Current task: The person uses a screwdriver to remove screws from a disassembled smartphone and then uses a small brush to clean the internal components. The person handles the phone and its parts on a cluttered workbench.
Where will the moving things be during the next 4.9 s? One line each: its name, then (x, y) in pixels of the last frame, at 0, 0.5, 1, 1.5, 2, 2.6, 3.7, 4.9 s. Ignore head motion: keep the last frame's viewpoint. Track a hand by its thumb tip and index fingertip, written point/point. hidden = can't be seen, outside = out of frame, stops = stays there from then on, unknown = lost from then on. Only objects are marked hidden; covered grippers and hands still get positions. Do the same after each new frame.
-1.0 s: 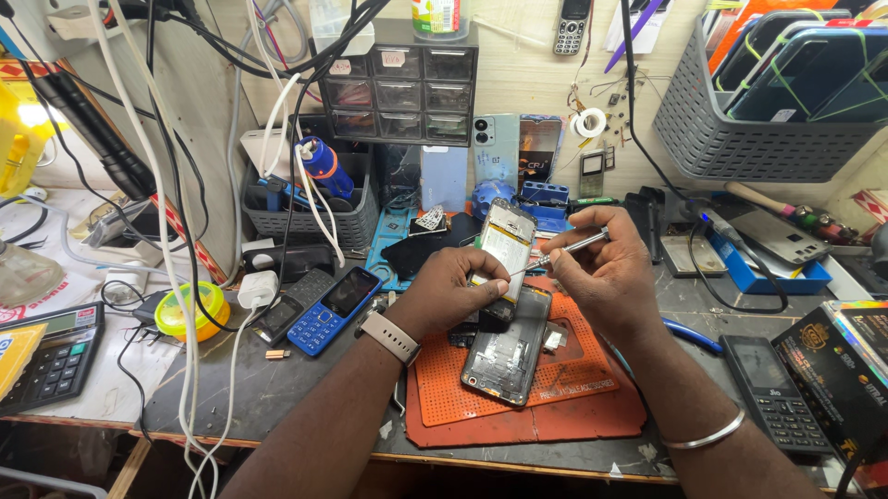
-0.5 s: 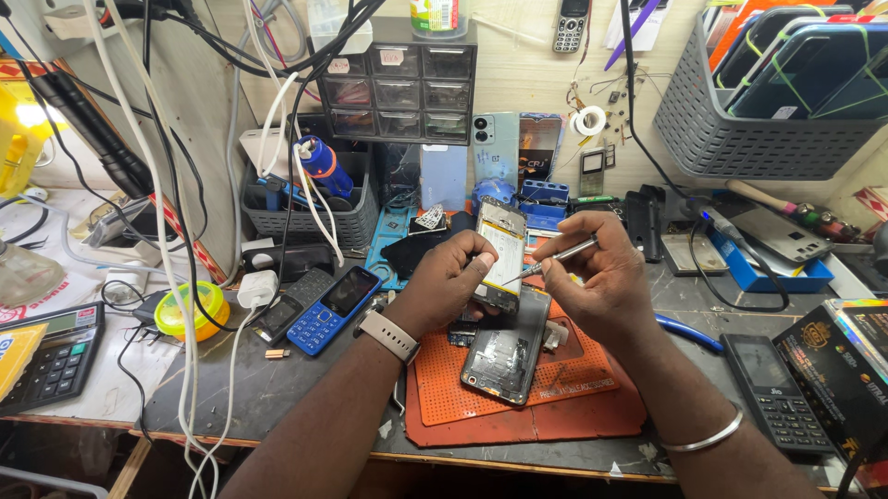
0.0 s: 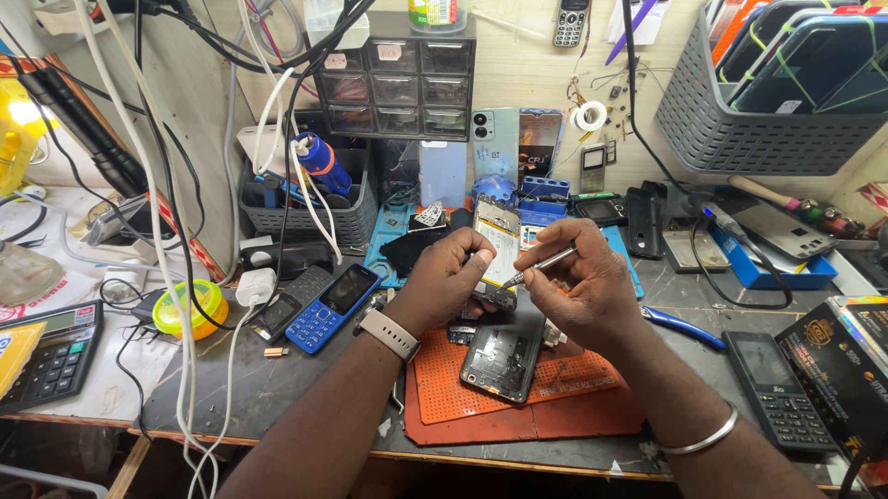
opened smartphone with exposed white battery: (495, 252) (493, 252) (486, 247) (479, 238) (478, 237) (495, 236) (486, 230) (482, 228)
silver precision screwdriver: (538, 266) (532, 270) (528, 274) (519, 272) (520, 268) (553, 238) (551, 258) (534, 262)
left hand: (489, 255)/(495, 257) (488, 256)/(491, 258) (484, 250)/(486, 252) (478, 246)/(480, 246) (478, 243)/(478, 245) (488, 252)/(491, 247) (485, 275)/(487, 227) (483, 271)/(482, 226)
right hand: (530, 280)/(543, 241) (515, 284)/(536, 243) (516, 284)/(527, 253) (511, 281)/(517, 253) (514, 280)/(527, 244) (553, 244)/(575, 213) (550, 255)/(569, 222) (526, 272)/(542, 227)

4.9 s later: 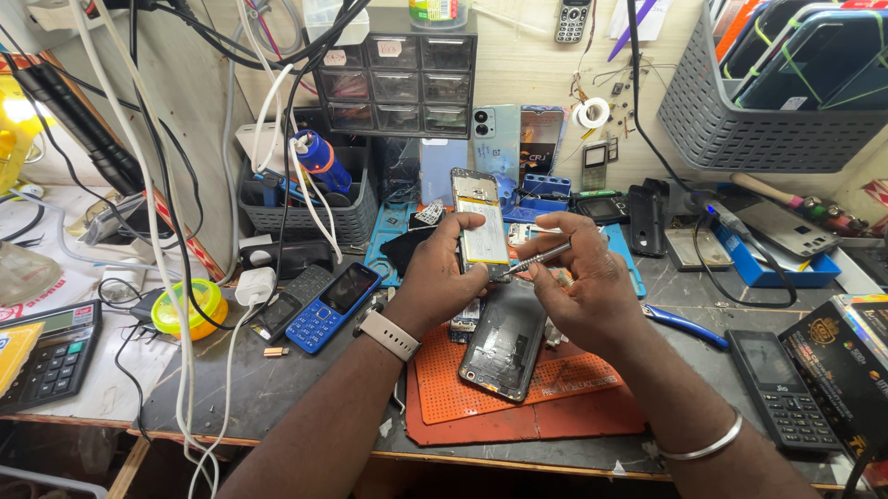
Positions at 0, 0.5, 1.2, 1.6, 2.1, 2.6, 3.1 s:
opened smartphone with exposed white battery: (481, 226) (476, 224) (473, 222) (477, 221) (477, 220) (477, 218) (460, 212)
left hand: (483, 269)/(482, 224) (477, 269)/(476, 223) (476, 266)/(473, 218) (477, 267)/(473, 218) (480, 266)/(476, 218) (480, 267)/(478, 217) (468, 256)/(459, 207)
right hand: (526, 270)/(542, 225) (527, 270)/(542, 234) (525, 267)/(539, 239) (524, 266)/(544, 240) (531, 262)/(551, 234) (533, 262)/(545, 225) (526, 284)/(530, 240)

